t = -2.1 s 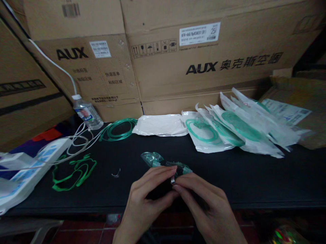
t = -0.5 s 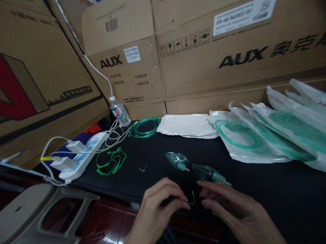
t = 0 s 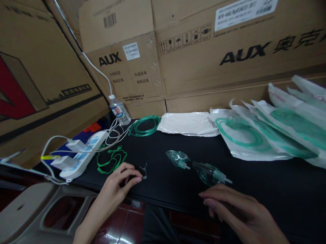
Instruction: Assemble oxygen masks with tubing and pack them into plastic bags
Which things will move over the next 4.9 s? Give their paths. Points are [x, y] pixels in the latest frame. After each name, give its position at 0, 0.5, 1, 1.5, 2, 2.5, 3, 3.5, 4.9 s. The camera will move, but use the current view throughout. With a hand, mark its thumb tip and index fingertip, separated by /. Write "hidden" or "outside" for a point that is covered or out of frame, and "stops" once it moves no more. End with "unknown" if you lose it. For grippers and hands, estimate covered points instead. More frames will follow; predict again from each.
metal nose clip: [145, 176] [144, 171] [142, 169] [139, 168] stops
clear green oxygen mask: [178, 159] [178, 159] [178, 159] [175, 158] [175, 162] [174, 163] [172, 165] stops
clear green oxygen mask: [210, 174] [210, 174] [210, 174] [205, 166] [196, 170] [197, 172] stops
white and clear plastic bag: [240, 136] [240, 136] [240, 136] [240, 136] [240, 136] [240, 136] [240, 136] [241, 129] [228, 102]
coiled green tubing: [239, 134] [239, 134] [239, 134] [239, 134] [239, 134] [239, 134] [239, 134] [240, 127] [225, 102]
left hand: [141, 177]/[142, 180] [144, 174]/[143, 163] [147, 170]/[146, 160] [178, 164]/[181, 149] [179, 164]/[179, 156] [179, 164]/[178, 153] [167, 150]/[169, 148] [234, 135]/[228, 138] [194, 116]/[197, 118]
right hand: [207, 198]/[199, 202] [205, 197]/[199, 203] [224, 187]/[220, 166] [214, 176]/[207, 158] [208, 182]/[199, 160] [212, 176]/[205, 158] [225, 175]/[215, 160] [252, 139]/[250, 127] [243, 95]/[225, 94]

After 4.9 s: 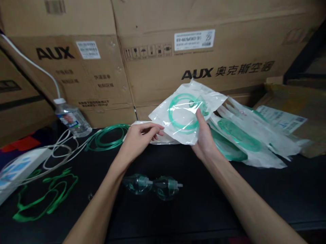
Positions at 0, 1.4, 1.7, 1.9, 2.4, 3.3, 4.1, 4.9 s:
white and clear plastic bag: [187, 113] [164, 115] [161, 120] [156, 129] [152, 130] stops
coiled green tubing: [185, 113] [137, 114] [88, 85] [89, 90] [87, 22] [131, 93] [156, 132] [162, 136]
clear green oxygen mask with nose clip: [198, 106] [160, 117] [119, 131] [87, 144] [110, 121] [178, 141] [180, 145] [178, 146]
green elastic strap: hidden hidden hidden hidden hidden [179, 153] [188, 158] [186, 158]
left hand: [158, 127]/[163, 129] [120, 110]/[120, 118] [67, 88]/[67, 97] [71, 91]/[70, 97] [52, 25]/[66, 37] [120, 100]/[118, 105] [158, 135]/[153, 121] [163, 144]/[165, 140]
right hand: [197, 108]/[185, 106] [183, 118]/[178, 120] [175, 122]/[171, 123] [170, 126]/[166, 127] [153, 137]/[153, 130] [170, 132]/[169, 135] [169, 142]/[172, 147] [168, 139]/[168, 147]

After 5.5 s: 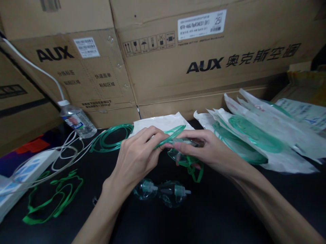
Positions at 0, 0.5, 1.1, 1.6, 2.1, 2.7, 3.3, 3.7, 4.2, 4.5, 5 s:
clear green oxygen mask: [146, 190] [146, 190] [146, 190] [146, 190] [146, 190] [146, 190] [151, 189] [141, 191] [144, 184] [144, 182] [145, 186]
clear green oxygen mask: [173, 194] [173, 194] [173, 194] [173, 194] [173, 194] [173, 194] [173, 194] [173, 194] [167, 180] [162, 181] [170, 172]
coiled green tubing: [168, 136] [166, 131] [131, 116] [100, 111] [106, 125] [112, 139] stops
clear green oxygen mask with nose clip: [182, 150] [181, 138] [208, 126] [195, 135] [191, 138] [184, 144] [171, 157] [197, 162] [187, 175] [195, 195] [190, 166]
green elastic strap: [194, 169] hidden hidden hidden hidden [186, 156] [176, 167] [196, 173] [194, 191] [192, 201] [201, 177]
left hand: [166, 141]/[167, 140] [164, 138]/[161, 146] [116, 95]/[117, 119] [85, 96]/[92, 100] unknown
right hand: [171, 146]/[172, 152] [177, 145]/[169, 137] [197, 127]/[194, 119] [185, 132]/[183, 128] [180, 136]/[178, 133] [178, 129]/[175, 138] [164, 145]/[167, 154] [179, 152]/[184, 148] [180, 187]/[174, 181] [166, 183]/[172, 193] [182, 172]/[171, 167]

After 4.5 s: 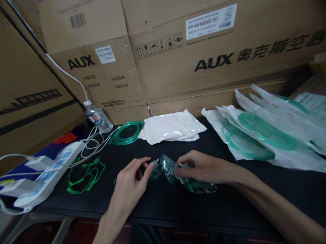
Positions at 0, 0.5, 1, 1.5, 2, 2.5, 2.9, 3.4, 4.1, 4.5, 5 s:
clear green oxygen mask: [154, 171] [154, 174] [154, 173] [154, 172] [154, 173] [152, 176] [145, 178] [149, 176] [149, 172] [147, 173] [143, 171]
clear green oxygen mask: [170, 169] [177, 163] [171, 171] [166, 165] [162, 166] [157, 164] [148, 172] [150, 172] [150, 168] [150, 169] [147, 167]
clear green oxygen mask with nose clip: [199, 182] [195, 158] [190, 166] [186, 162] [193, 154] [179, 157] [169, 160] [170, 161] [173, 161] [174, 163] [178, 160]
green elastic strap: [196, 186] [205, 167] [213, 151] [213, 152] hidden hidden hidden hidden hidden hidden [176, 166]
left hand: [153, 165]/[153, 161] [159, 177]/[157, 163] [161, 181]/[160, 161] [158, 177]/[159, 159] [155, 172]/[157, 161] [148, 173]/[150, 166] [144, 185]/[145, 166] [139, 184]/[146, 166] [146, 180]/[146, 158] [144, 180]/[145, 156] [147, 176]/[148, 159]
right hand: [173, 170]/[179, 179] [188, 163]/[178, 158] [182, 171]/[176, 168] [178, 164]/[169, 162] [179, 151]/[173, 153] [161, 166]/[157, 159] [154, 170]/[147, 162] [156, 168]/[148, 164] [158, 165]/[152, 163] [162, 169]/[159, 168] [160, 150]/[162, 157]

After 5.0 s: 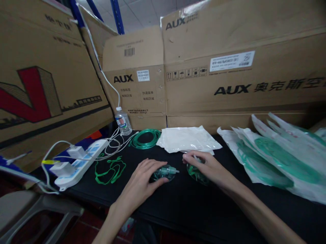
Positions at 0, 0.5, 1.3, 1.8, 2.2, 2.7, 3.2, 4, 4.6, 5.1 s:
clear green oxygen mask: [164, 174] [163, 167] stops
clear green oxygen mask with nose clip: [198, 169] [210, 175] [204, 166] [206, 158] [210, 158] [211, 156] [210, 154] [211, 145] [195, 155] [204, 151]
green elastic strap: [196, 174] [204, 177] [198, 165] [194, 164] [198, 172] [201, 175] [203, 177] [202, 173] [189, 171] [196, 170]
left hand: [166, 180]/[168, 164] [181, 160]/[183, 150] [196, 173]/[211, 154] [199, 157]/[195, 151] [199, 157]/[199, 154] [199, 158]/[199, 160] [201, 163]/[202, 167] [203, 154]/[202, 158] [194, 155]/[192, 157] [204, 154]/[204, 164]
right hand: [182, 158]/[182, 164] [200, 159]/[191, 156] [203, 161]/[191, 155] [199, 161]/[194, 150] [203, 159]/[205, 152] [206, 158]/[206, 154] [210, 155]/[205, 151] [212, 148]/[208, 140] [210, 154]/[203, 143] [211, 151]/[213, 156]

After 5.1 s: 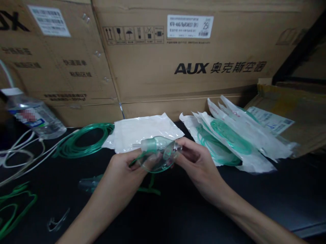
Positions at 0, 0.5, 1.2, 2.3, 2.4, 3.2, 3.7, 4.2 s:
clear green oxygen mask with nose clip: [159, 153] [166, 153] [195, 127] [161, 147] [160, 148] [172, 192] [167, 221] [177, 190]
green elastic strap: [149, 184] [150, 197] [168, 192] outside [4, 215] outside stops
left hand: [160, 157]/[160, 170] [163, 158]/[165, 170] [174, 186]/[165, 204] outside outside [158, 189]/[168, 198] [165, 187]/[158, 198] [172, 196]/[169, 194]
right hand: [165, 156]/[170, 160] [161, 157]/[164, 160] [185, 134]/[190, 140] [161, 156]/[170, 163] [160, 156]/[169, 164] [175, 209]/[171, 218] [180, 232]/[172, 206] [180, 204]/[180, 185]

